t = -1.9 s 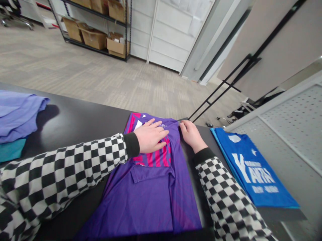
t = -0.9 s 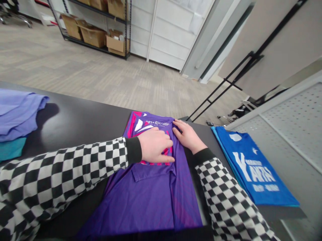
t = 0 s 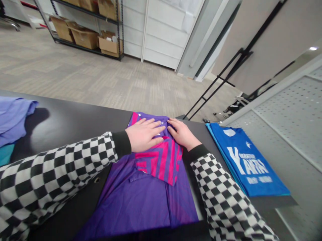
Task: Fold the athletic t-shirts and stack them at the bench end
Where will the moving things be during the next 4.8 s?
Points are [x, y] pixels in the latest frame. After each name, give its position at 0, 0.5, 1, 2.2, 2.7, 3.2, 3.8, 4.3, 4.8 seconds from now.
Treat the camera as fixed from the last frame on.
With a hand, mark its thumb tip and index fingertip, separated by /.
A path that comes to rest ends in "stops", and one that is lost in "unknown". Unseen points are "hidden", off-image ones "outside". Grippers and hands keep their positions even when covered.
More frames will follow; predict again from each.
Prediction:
purple t-shirt with pink stripes: [147, 175] [146, 174] [147, 173] [145, 174] [145, 175] [146, 171] [146, 172] [141, 173] [142, 172]
left hand: [162, 139]/[163, 129] [137, 132]/[140, 119] [140, 131]/[143, 121] [142, 133]/[146, 120] [140, 129]/[141, 115] [140, 127]/[141, 115] [136, 132]/[137, 134] [136, 139]/[138, 138] [136, 138]/[139, 137]
right hand: [168, 127]/[166, 121] [168, 127]/[165, 122] [169, 130]/[166, 123] [162, 131]/[161, 120] [161, 133]/[163, 119] [163, 131]/[164, 118] [174, 173]/[172, 161] [73, 227]/[81, 233] [101, 237]/[115, 214]

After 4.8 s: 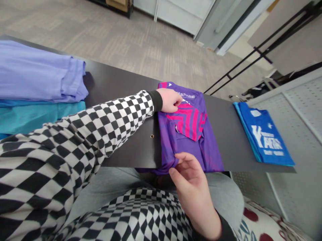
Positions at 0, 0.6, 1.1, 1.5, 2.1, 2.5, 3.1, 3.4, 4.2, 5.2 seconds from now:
purple t-shirt with pink stripes: [188, 134] [186, 136] [185, 135] [187, 136] [186, 135] [186, 135] [188, 135] [184, 135] [185, 133] [181, 133]
left hand: [174, 108]/[175, 108] [174, 107]/[175, 107] [174, 108]/[175, 107] [186, 116]/[182, 114] [174, 135]/[174, 136] [171, 134]/[172, 137] [175, 134]/[177, 136] [174, 135]/[177, 135] [176, 134]/[176, 135] [181, 138]/[183, 137]
right hand: [170, 167]/[176, 157] [173, 176]/[180, 162] [172, 181]/[174, 176] [169, 176]/[168, 176] [170, 175]/[167, 178] [171, 174]/[168, 176] [176, 173]/[172, 176] [173, 172]/[171, 172] [170, 173]/[170, 175] [165, 175]/[165, 177]

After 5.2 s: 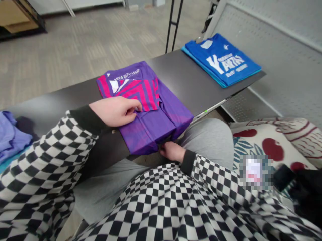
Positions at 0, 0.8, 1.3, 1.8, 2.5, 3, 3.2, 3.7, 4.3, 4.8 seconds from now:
purple t-shirt with pink stripes: [145, 110] [150, 114] [151, 120] [155, 130] [154, 127] [155, 128] [153, 127] [155, 136] [148, 126] [142, 110]
left hand: [136, 116]/[142, 114] [149, 159]/[144, 160] [149, 160]/[150, 157] [154, 188]/[133, 153] [153, 175]/[154, 171] unknown
right hand: [161, 151]/[163, 153] [186, 133]/[184, 129] [192, 143]/[187, 141] [206, 151]/[200, 119] [206, 158]/[203, 153] [210, 163]/[207, 158] [218, 164]/[215, 159] [223, 158]/[219, 148] [229, 141]/[219, 137] [205, 94]/[200, 95]

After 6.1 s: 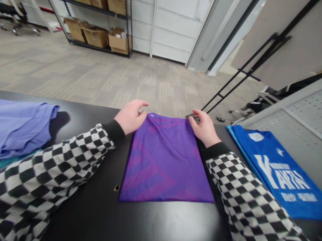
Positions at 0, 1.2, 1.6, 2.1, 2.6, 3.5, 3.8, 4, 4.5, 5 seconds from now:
purple t-shirt with pink stripes: [166, 159] [164, 159] [163, 175] [160, 211] [168, 193] [176, 176] [176, 162] [176, 163] [177, 162] [182, 162]
left hand: [148, 114]/[151, 108] [134, 214]/[147, 180] outside/[132, 214] outside unknown
right hand: [189, 118]/[191, 112] [185, 207]/[181, 178] outside/[194, 224] outside unknown

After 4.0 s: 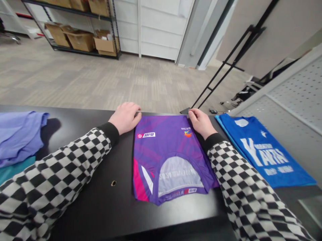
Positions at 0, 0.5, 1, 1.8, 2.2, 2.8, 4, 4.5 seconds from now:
purple t-shirt with pink stripes: [170, 155] [169, 153] [173, 152] [179, 154] [181, 153] [185, 163] [161, 143] [163, 143]
left hand: [142, 115]/[141, 115] [168, 194]/[158, 192] [212, 170]/[211, 173] [222, 174]/[221, 175] [221, 182]/[217, 181] [198, 155]/[205, 149] [156, 145]/[160, 129] [162, 138]/[161, 122]
right hand: [189, 113]/[188, 115] [198, 135]/[204, 141] [199, 135]/[203, 140] [199, 133]/[202, 138] [199, 133]/[202, 138] [199, 134]/[203, 138] [199, 133]/[198, 135] [203, 126]/[201, 123]

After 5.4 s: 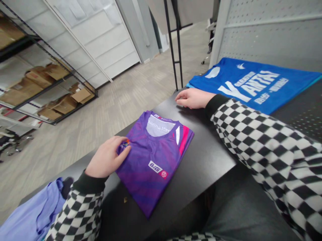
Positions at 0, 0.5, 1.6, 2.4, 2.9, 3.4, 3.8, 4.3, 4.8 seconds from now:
purple t-shirt with pink stripes: [152, 155] [150, 155] [159, 176] [201, 221] [217, 36] [228, 73] [225, 77] [237, 89] [244, 89]
left hand: [132, 149]/[130, 143] [120, 160]/[119, 149] outside/[153, 228] unknown
right hand: [176, 105]/[177, 103] [148, 217]/[147, 201] [229, 188]/[216, 189] unknown

